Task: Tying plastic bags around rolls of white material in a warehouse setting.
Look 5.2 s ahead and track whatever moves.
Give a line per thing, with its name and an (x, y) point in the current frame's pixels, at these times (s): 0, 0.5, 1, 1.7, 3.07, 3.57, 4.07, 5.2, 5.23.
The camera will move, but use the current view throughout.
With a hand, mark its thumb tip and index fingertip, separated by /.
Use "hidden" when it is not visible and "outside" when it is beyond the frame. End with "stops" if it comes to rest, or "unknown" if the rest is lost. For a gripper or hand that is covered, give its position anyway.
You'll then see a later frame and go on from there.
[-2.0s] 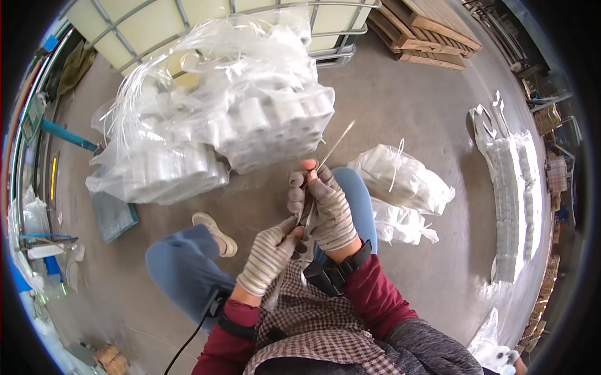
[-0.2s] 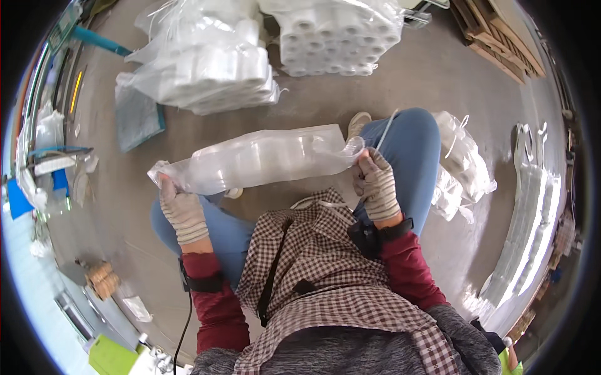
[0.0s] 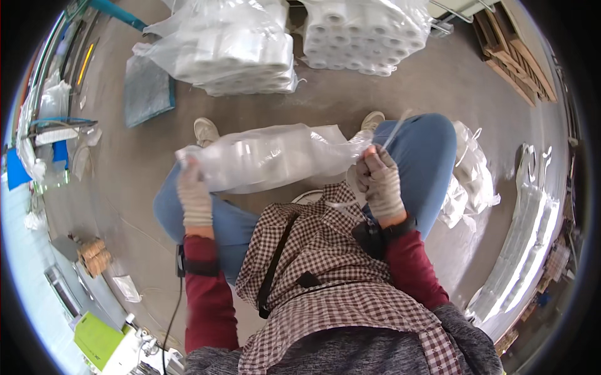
long clear plastic bag of white rolls: (272, 157) (275, 161) (268, 168) (288, 163) (271, 162) (263, 162) (268, 157) stops
white plastic tying string: (349, 192) (372, 191) (378, 215) (349, 185) (373, 221) (344, 232) (334, 207) (347, 206) (349, 205)
long metal needle: (393, 132) (383, 131) (372, 131) (370, 117) (347, 136) (360, 152) hidden (362, 143) (365, 142)
left hand: (193, 175)/(187, 163) (183, 186)/(180, 177) (176, 191)/(174, 184) (233, 162)/(233, 155) (327, 164)/(335, 141) (334, 157)/(330, 145) (338, 154)/(340, 137) (339, 166)/(336, 146) (339, 166)/(336, 148)
right hand: (374, 150)/(368, 160) (395, 152)/(391, 147) (366, 145)/(371, 133) (353, 138)/(351, 143) (365, 158)/(349, 168) (348, 172)/(351, 169) (344, 176)/(342, 174) (347, 163)/(338, 164) (349, 165)/(342, 161)

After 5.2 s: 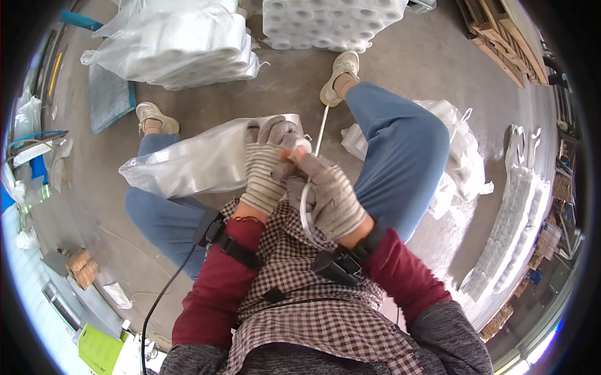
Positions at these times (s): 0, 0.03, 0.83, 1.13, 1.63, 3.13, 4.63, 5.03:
long clear plastic bag of white rolls: (214, 157) (214, 157) (226, 155) (225, 158) (212, 160) (218, 157) stops
white plastic tying string: (305, 211) (307, 210) (319, 191) (307, 184) (294, 174) (274, 224) (364, 124) (339, 119)
long metal needle: (321, 130) (325, 129) (289, 141) (291, 128) (296, 108) (283, 169) (461, 74) (348, 140)
left hand: (301, 157)/(297, 134) (301, 157)/(297, 135) (217, 166)/(217, 153) (211, 152)/(209, 147) (276, 155)/(280, 131) (276, 154)/(284, 145) (287, 150)/(290, 142) (287, 147)/(295, 137)
right hand: (303, 157)/(291, 159) (304, 159)/(296, 156) (306, 156)/(307, 141) (289, 154)/(298, 142) (291, 136)/(296, 145) (285, 181)/(283, 182) (455, 85)/(452, 79) (290, 188)/(281, 180)

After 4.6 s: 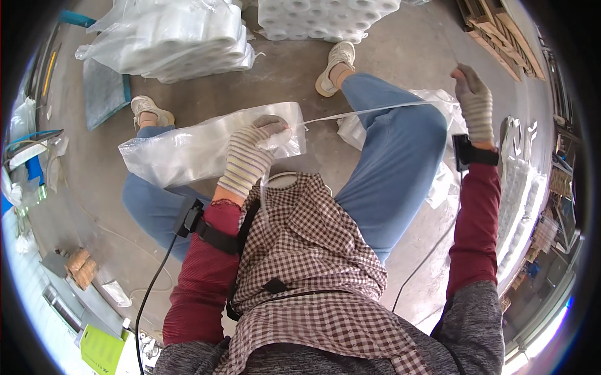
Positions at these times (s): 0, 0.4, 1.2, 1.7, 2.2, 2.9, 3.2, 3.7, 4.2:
white plastic tying string: (362, 112) (336, 106) (307, 88) (305, 101) (313, 101) (296, 97) (293, 96) (293, 155) (316, 166)
long metal needle: (457, 62) (345, 127) (274, 100) (319, 108) (307, 105) (328, 119) (321, 99) (302, 95) (311, 104)
left hand: (284, 138)/(288, 129) (284, 134)/(292, 124) (279, 143)/(282, 127) (283, 133)/(291, 124) (280, 143)/(290, 139) (290, 141)/(295, 130) (292, 135)/(279, 105) (285, 123)/(281, 118) (282, 134)/(284, 121)
right hand: (452, 73)/(449, 68) (288, 176)/(279, 168) (290, 116)/(284, 106) (307, 125)/(303, 132) (294, 128)/(295, 118) (310, 130)/(310, 133) (311, 120)/(310, 117) (298, 116)/(298, 118) (301, 128)/(297, 126)

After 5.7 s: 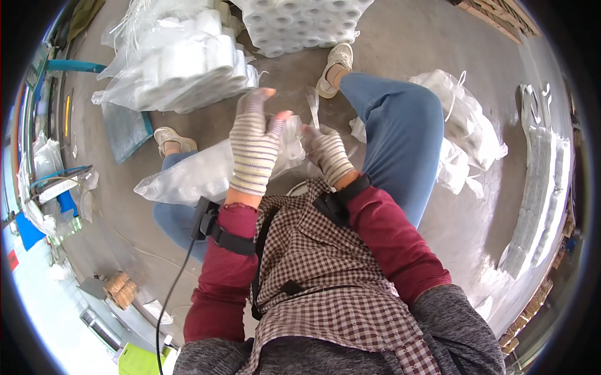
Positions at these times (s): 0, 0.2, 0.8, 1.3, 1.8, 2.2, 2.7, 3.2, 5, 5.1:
long clear plastic bag of white rolls: (218, 169) (223, 165) (226, 163) (223, 163) (224, 166) (222, 168) (237, 161) (225, 164) (232, 161) (231, 160)
white plastic tying string: (315, 127) (323, 120) (285, 109) (286, 118) (296, 142) (279, 168) (252, 213) (256, 194) (239, 198) (238, 198)
long metal needle: (314, 110) (333, 109) (281, 77) (287, 100) (292, 122) (296, 132) (181, 331) (233, 181) (247, 193) (245, 192)
left hand: (283, 114)/(278, 105) (297, 136)/(302, 131) (295, 142)/(294, 147) (290, 147)/(287, 144) (282, 140)/(282, 135) (270, 148)/(267, 146) (214, 176)/(218, 167) (206, 179)/(204, 167) (224, 170)/(221, 162) (223, 170)/(220, 163)
right hand: (300, 133)/(305, 140) (318, 119)/(320, 133) (288, 96)/(295, 92) (303, 150)/(302, 146) (291, 142)/(291, 134) (312, 145)/(312, 136) (212, 309)/(196, 305) (245, 178)/(241, 166) (245, 212)/(244, 221) (244, 210)/(243, 220)

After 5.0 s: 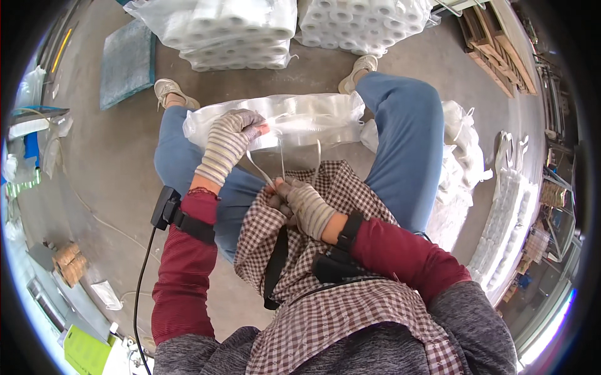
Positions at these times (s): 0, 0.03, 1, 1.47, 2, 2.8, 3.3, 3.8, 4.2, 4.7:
long clear plastic bag of white rolls: (277, 120) (276, 119) (272, 125) (266, 128) (254, 128) (270, 125) (273, 127) (270, 127) (270, 128) (277, 124)
white plastic tying string: (258, 167) (257, 166) (261, 168) (263, 163) (275, 100) (361, 162) (413, 136) (427, 102) stops
long metal needle: (282, 159) (280, 158) (275, 116) (263, 92) (293, 32) (420, 187) (532, 146) hidden hidden hidden
left hand: (265, 127)/(261, 119) (264, 127)/(260, 120) (247, 100)/(247, 112) (246, 104)/(249, 113) (249, 135)/(245, 127) (224, 139)/(219, 125) (223, 133)/(209, 138) (212, 153)/(204, 143) (217, 147)/(209, 154) (211, 163)/(217, 168)
right hand: (276, 179)/(270, 190) (274, 177)/(269, 189) (276, 156)/(284, 154) (272, 84)/(276, 78) (288, 42)/(280, 50) (425, 187)/(404, 188) (534, 157)/(530, 148) (296, 57)/(293, 60) (266, 42)/(267, 49) (251, 167)/(237, 148)

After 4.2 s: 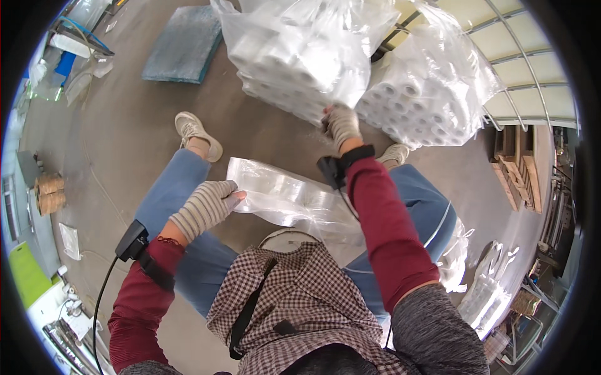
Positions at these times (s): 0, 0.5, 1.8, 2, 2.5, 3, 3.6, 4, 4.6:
long clear plastic bag of white rolls: (296, 202) (304, 205) (298, 213) (302, 213) (304, 210) (302, 215) (276, 207) (282, 207) (277, 208)
white plastic tying string: (439, 223) (439, 223) (271, 235) (272, 243) (214, 212) (218, 196) (250, 158) (250, 159) (243, 172)
left hand: (242, 197)/(231, 197) (232, 211)/(235, 218) (234, 187)/(238, 206) (240, 182)/(244, 203) (268, 225)/(261, 221) (284, 221)/(278, 204) (229, 182)/(236, 191) (262, 192)/(261, 196) (249, 187)/(254, 202)
right hand: (325, 105)/(323, 111) (266, 232)/(260, 210) (252, 245)/(255, 249) (236, 279)/(241, 277) (218, 271)/(203, 254) (250, 199)/(231, 198) (279, 219)/(273, 216) (280, 215)/(276, 207) (284, 231)/(287, 220)

